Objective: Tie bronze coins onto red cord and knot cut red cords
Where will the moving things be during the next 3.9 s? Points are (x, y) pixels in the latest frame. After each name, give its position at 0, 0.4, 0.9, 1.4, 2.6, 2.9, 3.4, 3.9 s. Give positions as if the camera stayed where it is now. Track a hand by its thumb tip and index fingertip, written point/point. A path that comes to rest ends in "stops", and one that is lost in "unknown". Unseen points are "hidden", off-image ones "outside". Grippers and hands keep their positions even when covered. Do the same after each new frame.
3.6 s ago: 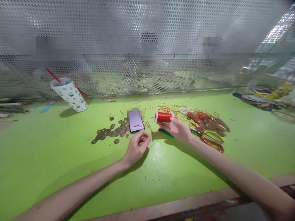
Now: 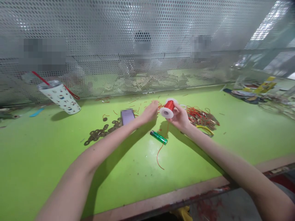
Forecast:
white spool of red cord: (169, 108) (161, 111) (164, 120) (161, 117) (155, 115) (154, 117) (150, 115) (150, 115)
length of red cord: (158, 157) (155, 153) (141, 146) (140, 142) (153, 147) (153, 149) (157, 152) (156, 154)
green lighter: (159, 138) (159, 138) (159, 138) (159, 138) (172, 134) (170, 131) stops
right hand: (172, 101)/(168, 104) (163, 110)/(163, 109) (162, 113)/(160, 113) (158, 119)/(162, 111) (170, 124)/(168, 120) (157, 116)/(155, 114) (163, 117)/(158, 113) (146, 142)/(147, 143)

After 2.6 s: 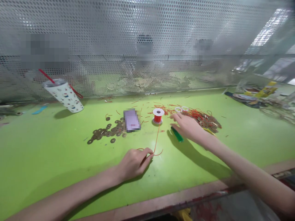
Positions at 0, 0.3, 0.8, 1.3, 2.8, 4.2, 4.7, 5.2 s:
length of red cord: (155, 147) (155, 149) (159, 153) (158, 155) (161, 153) (159, 159) (156, 160) (158, 160)
left hand: (152, 157)/(153, 156) (153, 161)/(153, 162) (153, 167)/(153, 171) (153, 168)/(154, 168) (161, 181)/(163, 182) (156, 186)/(156, 192) (152, 187)/(154, 192) (155, 194)/(160, 195)
right hand: (172, 125)/(171, 121) (160, 117)/(158, 115) (166, 118)/(161, 114) (149, 142)/(150, 144) (155, 124)/(153, 124) (156, 125)/(160, 124) (153, 125)/(151, 126) (154, 122)/(152, 123)

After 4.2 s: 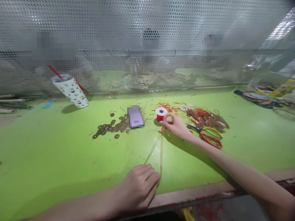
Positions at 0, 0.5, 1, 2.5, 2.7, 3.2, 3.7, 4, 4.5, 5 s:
length of red cord: (161, 157) (159, 157) (161, 157) (163, 165) (163, 166) (163, 164) (163, 163) stops
left hand: (158, 182)/(158, 188) (154, 183)/(157, 188) (157, 190)/(162, 191) (149, 152)/(152, 149) (156, 134)/(153, 127) (160, 131)/(154, 126) (160, 130)/(155, 126) (160, 129)/(155, 126) (158, 129)/(155, 126) (157, 128)/(156, 126)
right hand: (160, 123)/(164, 121) (157, 123)/(155, 123) (158, 119)/(156, 120) (155, 124)/(154, 125) (155, 124)/(154, 124) (161, 119)/(159, 121) (157, 126)/(158, 130) (157, 126)/(159, 131) (157, 125)/(159, 131) (157, 124)/(158, 127)

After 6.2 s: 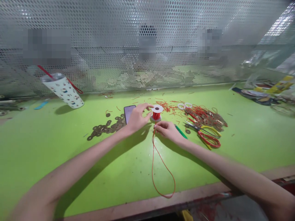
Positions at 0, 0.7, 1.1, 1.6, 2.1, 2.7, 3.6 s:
length of red cord: (163, 166) (164, 168) (163, 167) (161, 164) (153, 158) (153, 159) (157, 173)
left hand: (151, 114)/(154, 110) (157, 134)/(155, 132) (158, 137)/(156, 138) (156, 143)/(155, 146) (151, 192)/(152, 197) (154, 202)/(151, 206) (158, 129)/(157, 127)
right hand: (153, 126)/(155, 131) (153, 125)/(154, 129) (153, 126)/(155, 128) (154, 123)/(155, 126) (154, 124)/(154, 126) (154, 123)/(153, 125) (155, 123)/(155, 125)

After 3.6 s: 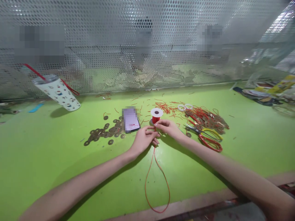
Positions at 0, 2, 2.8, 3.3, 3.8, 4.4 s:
red and yellow scissors: (205, 136) (183, 133) (170, 133) stops
right hand: (154, 126)/(155, 128) (179, 134)/(185, 142) (167, 135)/(174, 143) (164, 132)/(169, 144) (165, 136)/(177, 139) (165, 137)/(178, 142)

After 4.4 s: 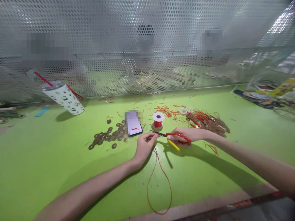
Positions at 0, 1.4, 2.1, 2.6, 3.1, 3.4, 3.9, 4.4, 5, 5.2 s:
length of red cord: (159, 180) (159, 179) (159, 172) (160, 172) (161, 154) (147, 148) (149, 150) (154, 159) (155, 157) (156, 163)
red and yellow scissors: (172, 138) (173, 139) (204, 135) (208, 138) stops
left hand: (160, 135)/(160, 137) (159, 135)/(159, 137) (159, 133)/(159, 136) (157, 135)/(157, 138) (144, 145)/(146, 147) (135, 148)/(137, 149) (131, 164)/(135, 167) (163, 201)/(167, 206) (170, 203)/(171, 205) outside/(174, 220)
right hand: (167, 141)/(180, 145) (168, 141)/(181, 145) (207, 138)/(210, 138) (153, 137)/(151, 147) (154, 144)/(158, 148) (160, 143)/(162, 145) (166, 138)/(167, 139) (154, 136)/(154, 138) (152, 135)/(153, 132) (153, 135)/(154, 132)

